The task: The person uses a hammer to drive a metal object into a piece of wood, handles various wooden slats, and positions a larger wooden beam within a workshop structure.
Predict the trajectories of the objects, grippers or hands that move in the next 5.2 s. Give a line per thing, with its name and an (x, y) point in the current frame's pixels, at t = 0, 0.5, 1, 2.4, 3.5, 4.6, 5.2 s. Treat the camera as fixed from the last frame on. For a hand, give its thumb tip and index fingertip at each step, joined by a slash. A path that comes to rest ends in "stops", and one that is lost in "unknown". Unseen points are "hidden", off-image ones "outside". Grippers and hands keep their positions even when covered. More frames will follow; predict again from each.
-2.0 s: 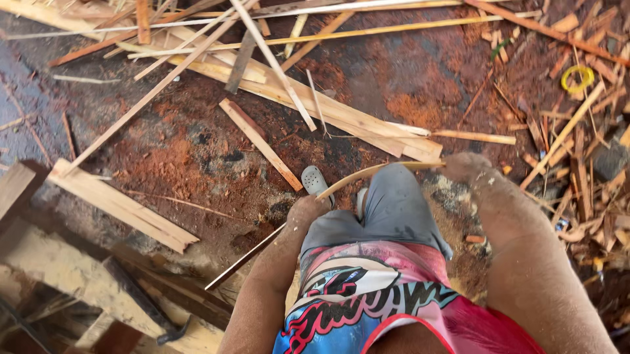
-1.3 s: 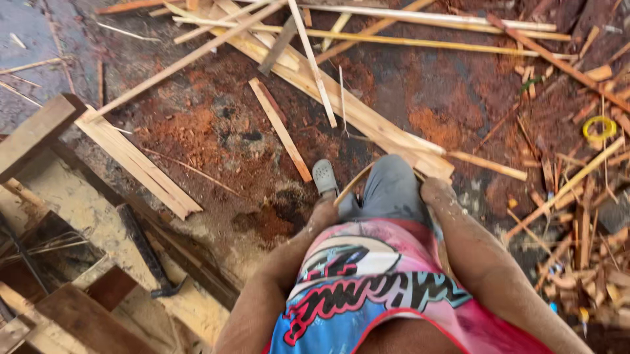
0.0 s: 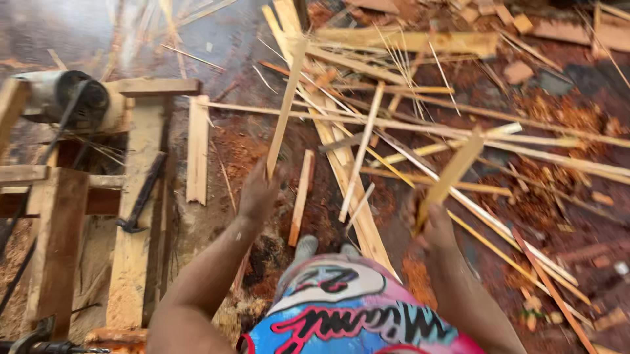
thin yellowish wooden slat: (449, 179) (375, 187) (224, 235) (173, 329) (159, 331) stops
left hand: (282, 167)/(270, 150) (378, 156)/(382, 135) (141, 230)/(158, 212) (180, 346)/(182, 341) (176, 341)/(180, 335) (189, 338)/(194, 336) (175, 341)/(180, 337)
right hand: (437, 209)/(421, 192) (374, 216)/(352, 208) (236, 244)/(226, 245) (145, 339)/(149, 339) (155, 345)/(136, 336) stops

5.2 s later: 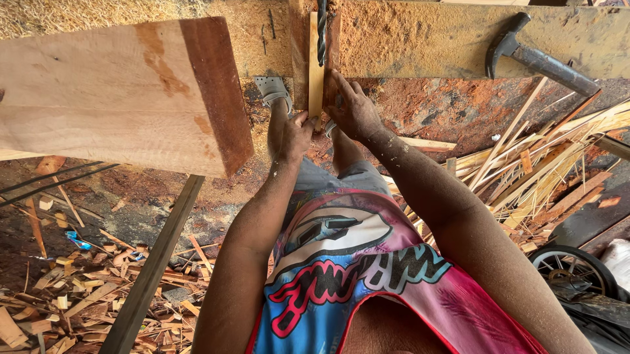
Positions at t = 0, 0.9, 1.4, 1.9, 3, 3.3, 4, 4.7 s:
large wooden beam: (123, 96) (54, 126) (34, 140) (137, 111) (183, 60) (187, 50) (191, 28) (188, 34)
left hand: (315, 117)/(313, 109) (69, 159)/(100, 126) (43, 130)/(59, 109) (207, 148)/(217, 144) (226, 103)/(201, 84) (229, 103)/(197, 81) (225, 100)/(204, 70) (225, 97)/(210, 59)
right hand: (326, 112)/(337, 71) (245, 70)/outside (269, 129)/(292, 36) (384, 102)/(400, 98) (391, 85)/(396, 85) (389, 81)/(396, 83) (388, 68)/(399, 73) (394, 66)/(399, 71)

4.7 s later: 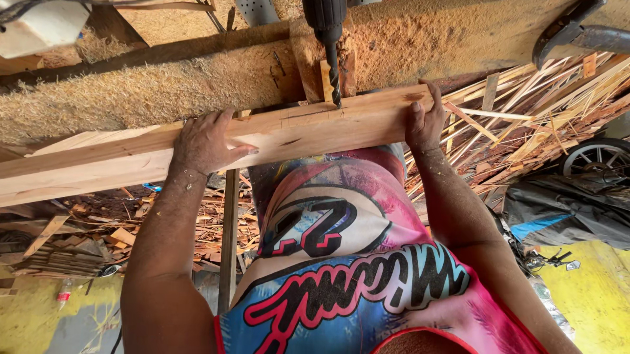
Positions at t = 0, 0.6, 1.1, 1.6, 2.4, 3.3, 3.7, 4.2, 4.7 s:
large wooden beam: (217, 146) (208, 148) (217, 151) (214, 154) (230, 173) (191, 204) (170, 193) (79, 311) (148, 253)
left hand: (254, 153)/(229, 106) (255, 153)/(227, 117) (267, 158)/(238, 127) (262, 158)/(234, 122) (261, 178)/(236, 150) (253, 202)/(227, 176) (247, 184)/(193, 162) (84, 226)/(40, 221) (192, 243)/(165, 238)
right hand: (413, 102)/(422, 82) (412, 98)/(421, 80) (413, 107)/(425, 86) (409, 97)/(419, 78) (422, 149)/(430, 112) (426, 188)/(448, 144) (426, 152)/(429, 128) (246, 276)/(223, 251) (385, 180)/(377, 165)

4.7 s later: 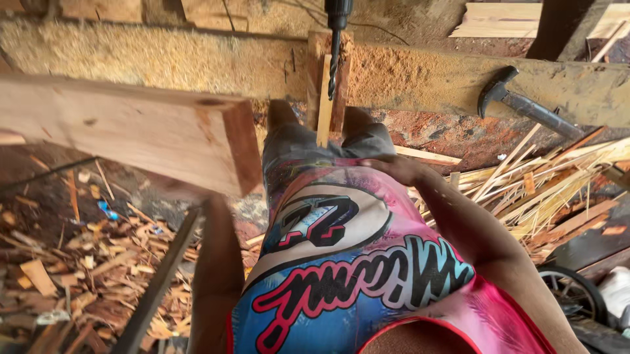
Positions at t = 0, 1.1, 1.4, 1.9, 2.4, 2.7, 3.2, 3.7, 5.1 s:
large wooden beam: (123, 130) (203, 159) (203, 159) (203, 159) hidden hidden hidden hidden hidden
black claw hammer: (532, 110) (520, 97) (532, 97) (509, 115) (404, 117) (380, 121) (386, 112) (377, 119) (395, 119)
left hand: (160, 169)/(133, 161) (275, 78)/(277, 78) (287, 92)/(288, 87) (320, 119)/(319, 118) (328, 117)/(326, 116) (329, 114)/(330, 119) (326, 117)/(326, 118) (331, 114)/(327, 113) (329, 132)/(329, 130)
right hand: (363, 164)/(357, 161) (523, 103)/(521, 98) (534, 124)/(544, 100) (485, 140)/(499, 134) (398, 150)/(395, 135) (370, 154)/(367, 138) (378, 145)/(379, 132) (371, 152)/(368, 137) (385, 157)/(382, 137)

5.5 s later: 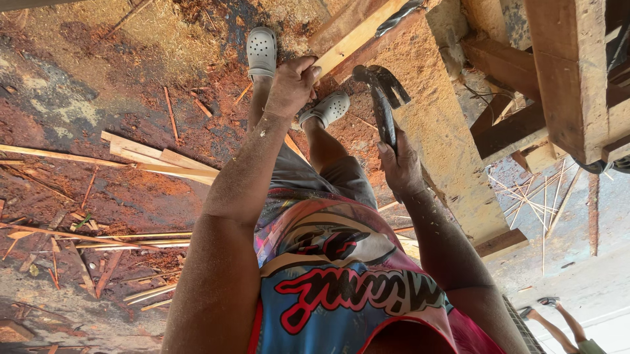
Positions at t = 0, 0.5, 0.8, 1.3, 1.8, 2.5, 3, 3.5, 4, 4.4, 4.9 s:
thin yellowish wooden slat: (352, 42) (349, 44) (354, 36) (362, 34) (357, 38) (349, 45) (353, 40) (358, 36) (359, 34) (359, 30) (361, 29)
black claw hammer: (385, 120) (392, 113) (380, 98) (383, 106) (382, 115) (381, 113) (381, 115) (379, 122) (378, 119) (373, 103) (379, 98)
small metal nail: (345, 51) (345, 51) hidden hidden hidden hidden (315, 57) hidden hidden hidden hidden
left hand: (317, 67)/(320, 71) (316, 68)/(315, 60) (315, 67)/(320, 62) (329, 43)/(319, 20) (337, 44)/(327, 32) (330, 35)/(328, 36) (319, 46)/(320, 45) (332, 55)/(332, 49) (339, 56)/(338, 48) (339, 54)/(336, 48) (338, 57)/(337, 37)
right hand: (383, 142)/(385, 121) (392, 141)/(394, 114) (384, 129)/(388, 105) (386, 131)/(386, 117) (385, 137)/(387, 122) (384, 135)/(384, 120) (383, 137)/(386, 121) (380, 143)/(384, 125) (380, 141)/(383, 125) (374, 126)/(377, 110) (381, 126)/(384, 108)

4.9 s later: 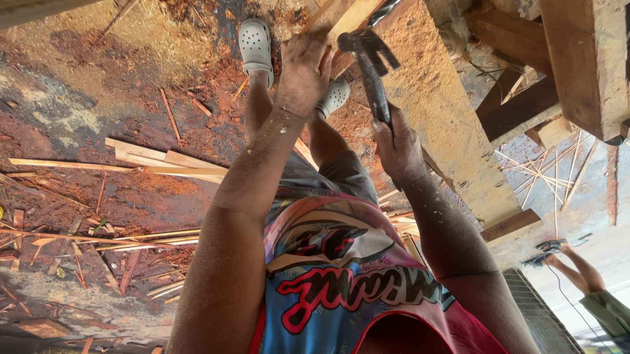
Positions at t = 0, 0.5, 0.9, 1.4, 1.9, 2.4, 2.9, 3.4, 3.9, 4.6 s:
thin yellowish wooden slat: (352, 20) (347, 27) (347, 31) (349, 30) (350, 29) (344, 34) (341, 37) (350, 26) (339, 40) (339, 44)
black claw hammer: (376, 93) (375, 119) (376, 114) (366, 101) (380, 111) (375, 121) (380, 121) (381, 120) (381, 109) (373, 121)
small metal nail: hidden (332, 50) (332, 50) hidden hidden hidden (304, 10) hidden hidden hidden
left hand: (331, 52)/(327, 31) (315, 67)/(316, 72) (312, 67)/(312, 72) (310, 67)/(311, 72) (312, 66)/(311, 60) (312, 34)/(308, 32) (301, 20)/(301, 24) (319, 47)/(315, 46) (331, 53)/(326, 44) (309, 39)/(311, 39)
right hand: (379, 123)/(382, 103) (376, 143)/(375, 133) (375, 138)/(378, 115) (368, 130)/(375, 106) (380, 139)/(381, 123) (379, 145)/(377, 129) (382, 143)/(381, 129) (383, 143)/(385, 125) (385, 133)/(387, 113) (380, 134)/(367, 135)

